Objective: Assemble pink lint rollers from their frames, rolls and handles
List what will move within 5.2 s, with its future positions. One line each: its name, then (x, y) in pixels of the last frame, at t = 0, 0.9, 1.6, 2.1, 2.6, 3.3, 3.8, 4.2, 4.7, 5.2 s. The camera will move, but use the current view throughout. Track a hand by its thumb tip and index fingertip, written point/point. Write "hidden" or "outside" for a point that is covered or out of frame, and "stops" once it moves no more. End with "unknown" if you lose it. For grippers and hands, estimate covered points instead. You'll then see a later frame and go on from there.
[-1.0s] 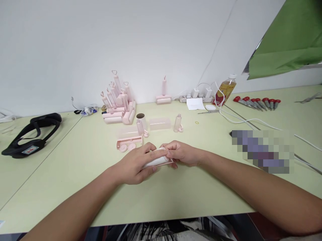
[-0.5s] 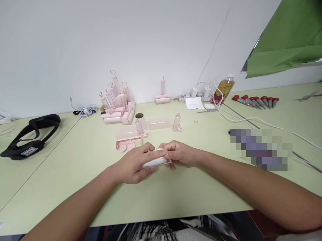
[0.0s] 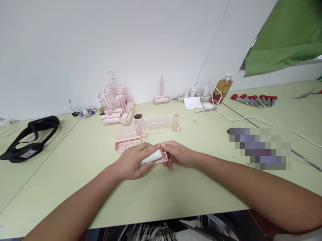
white adhesive roll: (152, 157) (154, 158) (155, 159) (155, 159) (155, 158) (151, 151) (149, 138) (152, 138) (155, 140) (152, 148)
pink roller frame: (158, 161) (160, 160) (162, 159) (162, 159) (162, 158) (157, 158) (151, 134) (154, 135) (161, 143) (159, 153)
pink roller frame: (128, 142) (128, 142) (128, 142) (128, 142) (128, 142) (128, 142) (133, 135) (136, 134) stops
round pink end cap: (130, 147) (130, 147) (130, 147) (130, 147) (130, 147) (143, 149) (154, 152) (166, 163) stops
clear roller handle: (138, 128) (138, 128) (138, 128) (138, 128) (138, 128) (138, 128) (134, 122) (135, 118) stops
pink heart-loop handle cap: (144, 135) (144, 135) (144, 135) (144, 135) (144, 135) (144, 135) (152, 129) stops
left hand: (152, 164)/(162, 146) (155, 164)/(164, 146) (154, 166)/(165, 148) (154, 166)/(165, 150) (156, 165)/(163, 147) (151, 156)/(150, 135) (150, 150)/(152, 139) (147, 148)/(148, 135) (150, 150)/(153, 137) (139, 140)/(137, 129)
right hand: (160, 144)/(160, 157) (156, 168)/(154, 155) (156, 170)/(157, 158) (156, 171)/(157, 158) (156, 169)/(156, 155) (160, 153)/(159, 148) (161, 146)/(162, 143) (163, 145)/(159, 137) (161, 148)/(158, 142) (160, 150)/(163, 149)

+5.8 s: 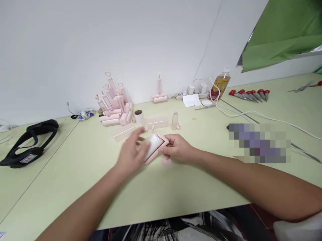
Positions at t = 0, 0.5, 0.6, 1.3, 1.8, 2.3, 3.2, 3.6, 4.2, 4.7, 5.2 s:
white adhesive roll: (152, 147) (154, 152) (151, 150) (151, 153) (147, 158) (147, 157) (147, 156) (147, 156) (147, 156) (149, 158) (138, 151)
pink roller frame: (157, 151) (161, 153) (158, 153) (156, 160) (153, 165) (153, 164) (153, 164) (153, 164) (153, 164) (152, 166) (144, 157)
clear roller handle: (175, 121) (175, 121) (175, 121) (173, 124) (155, 157) (150, 153) (159, 166) (160, 171) (151, 153) (165, 163) (163, 156)
pink heart-loop handle cap: (179, 127) (179, 127) (179, 127) hidden hidden (169, 144) (169, 167) (168, 171) (172, 158) hidden hidden
left hand: (149, 144)/(144, 129) (160, 159)/(154, 136) (159, 159)/(155, 140) (152, 156)/(149, 146) (157, 163)/(156, 140) (150, 158)/(147, 151) (160, 173)/(155, 171) (162, 178)/(156, 173) (147, 155)/(144, 147) (153, 168)/(151, 149) (148, 148)/(143, 134)
right hand: (159, 152)/(163, 150) (162, 155)/(161, 151) (166, 143)/(165, 141) (172, 130)/(174, 129) (162, 157)/(162, 154) (167, 136)/(170, 138) (161, 155)/(162, 162) (159, 159)/(161, 164) (168, 152)/(161, 156) (169, 170)/(167, 163) (165, 163)/(159, 154)

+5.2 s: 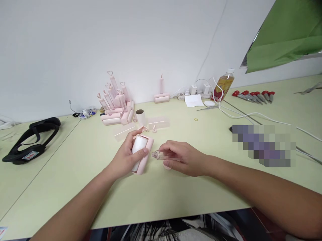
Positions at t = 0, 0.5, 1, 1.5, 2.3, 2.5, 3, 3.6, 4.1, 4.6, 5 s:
white adhesive roll: (138, 151) (143, 155) (142, 155) (147, 156) (166, 122) (175, 116) (174, 117) (158, 143) (156, 146) (148, 144) hidden
pink roller frame: (145, 157) (149, 162) (149, 160) (154, 161) (175, 126) (183, 121) (182, 121) (166, 144) (165, 148) (156, 145) (173, 135)
clear roller handle: (164, 156) (164, 158) (160, 160) (162, 160) (184, 129) (191, 125) (189, 124) (175, 146) (173, 150) (173, 141) (188, 108)
pink heart-loop handle cap: hidden hidden hidden hidden hidden hidden hidden hidden hidden (201, 139) (202, 85)
translucent roller cover: (159, 123) (159, 123) (159, 123) (159, 123) (159, 120) (159, 119) (155, 126) (148, 138) (155, 146) (147, 145) (169, 140)
left hand: (149, 147)/(143, 133) (154, 151)/(150, 140) (152, 147)/(150, 140) (156, 150)/(151, 142) (157, 128)/(158, 128) (162, 121)/(162, 118) (164, 122)/(164, 115) (151, 135)/(147, 120) (163, 147)/(154, 126) (153, 136)/(157, 138) (154, 144)/(163, 146)
right hand: (166, 163)/(160, 154) (169, 166)/(156, 155) (162, 168)/(159, 163) (163, 167)/(166, 168) (182, 136)/(178, 133) (189, 129)/(190, 129) (186, 128)/(186, 128) (175, 150)/(172, 147) (171, 155)/(173, 155) (182, 149)/(169, 135) (177, 116)/(180, 113)

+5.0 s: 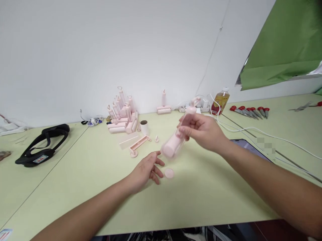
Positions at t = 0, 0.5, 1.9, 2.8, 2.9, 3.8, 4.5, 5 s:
pink roller frame: (174, 144) (168, 117) (162, 115) (166, 114) stops
clear roller handle: (186, 121) (168, 103) (163, 102) (167, 102) stops
pink heart-loop handle cap: (194, 106) (167, 95) (162, 94) (167, 93) stops
translucent roller cover: (170, 149) (167, 119) (162, 117) (166, 116) stops
white adhesive roll: (145, 129) (145, 129) (145, 129) (145, 129) (145, 129) (149, 129) (166, 128) (175, 141)
pink roller frame: (140, 143) (140, 143) (140, 143) (140, 143) (140, 143) (139, 143) (152, 150) (151, 151)
left hand: (157, 152)/(165, 155) (162, 170)/(164, 168) (165, 181)/(170, 177) (164, 181)/(170, 177) (164, 181)/(170, 177) (136, 148)/(132, 142) (150, 159)/(149, 157) (139, 142)/(140, 141)
right hand: (177, 128)/(180, 125) (166, 106)/(168, 105) (159, 109)/(162, 108) (163, 108)/(166, 109) (163, 108)/(167, 107) (149, 132)/(146, 123) (166, 131)/(168, 116) (179, 137)/(178, 128)

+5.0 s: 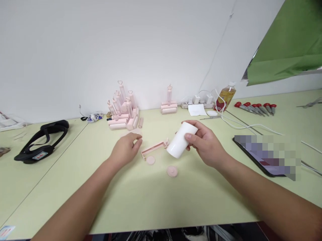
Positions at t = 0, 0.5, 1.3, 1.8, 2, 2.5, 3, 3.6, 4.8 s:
white adhesive roll: (182, 139) (187, 134) (179, 136) (151, 150) (163, 158) (169, 168) (167, 162) (167, 162) (142, 146)
round pink end cap: (172, 171) (172, 171) (172, 171) (172, 171) (173, 171) (175, 149) (169, 154) (167, 153) (134, 133)
round pink end cap: (150, 160) (150, 160) (150, 160) hidden hidden hidden hidden hidden (166, 170)
left hand: (141, 139)/(142, 138) (150, 124)/(148, 122) (150, 138)/(152, 130) (165, 161)/(159, 152) (172, 169)/(167, 160) (179, 172)/(175, 165) (179, 165)/(173, 153) (177, 164)/(173, 150) (139, 130)/(137, 133)
right hand: (184, 135)/(183, 126) (190, 128)/(189, 121) (187, 128)/(187, 128) (172, 173)/(169, 166) (176, 173)/(174, 173) (172, 148)/(165, 145) (173, 158)/(162, 150) (173, 159)/(163, 152) (165, 173)/(159, 167)

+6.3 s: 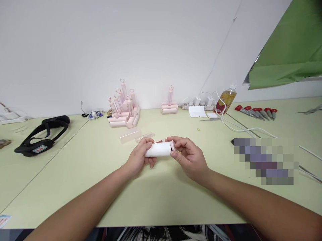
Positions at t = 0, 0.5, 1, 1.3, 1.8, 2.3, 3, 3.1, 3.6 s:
white adhesive roll: (158, 149) (164, 158) (163, 159) (163, 154) (159, 159) (146, 147) (144, 143) (147, 147) (154, 158)
pink roller frame: (157, 142) (157, 142) (157, 142) (157, 142) (157, 142) (157, 142) (156, 162) (157, 169) (165, 179)
round pink end cap: hidden hidden hidden hidden hidden hidden (142, 156) (145, 160) (150, 171)
round pink end cap: (173, 146) (174, 145) (172, 147) (170, 142) (163, 144) (148, 131) (145, 131) (149, 134) (159, 144)
left hand: (153, 142)/(153, 145) (168, 163)/(164, 165) (167, 163)/(164, 164) (165, 157)/(166, 159) (163, 158)/(167, 146) (150, 145)/(146, 129) (145, 138)/(145, 132) (148, 141)/(149, 135) (161, 155)/(160, 145)
right hand: (172, 153)/(176, 150) (176, 149)/(175, 146) (175, 150)/(171, 146) (176, 152)/(175, 136) (168, 166)/(162, 139) (170, 150)/(164, 144) (169, 156)/(165, 154) (169, 156)/(165, 155) (168, 157)/(173, 163)

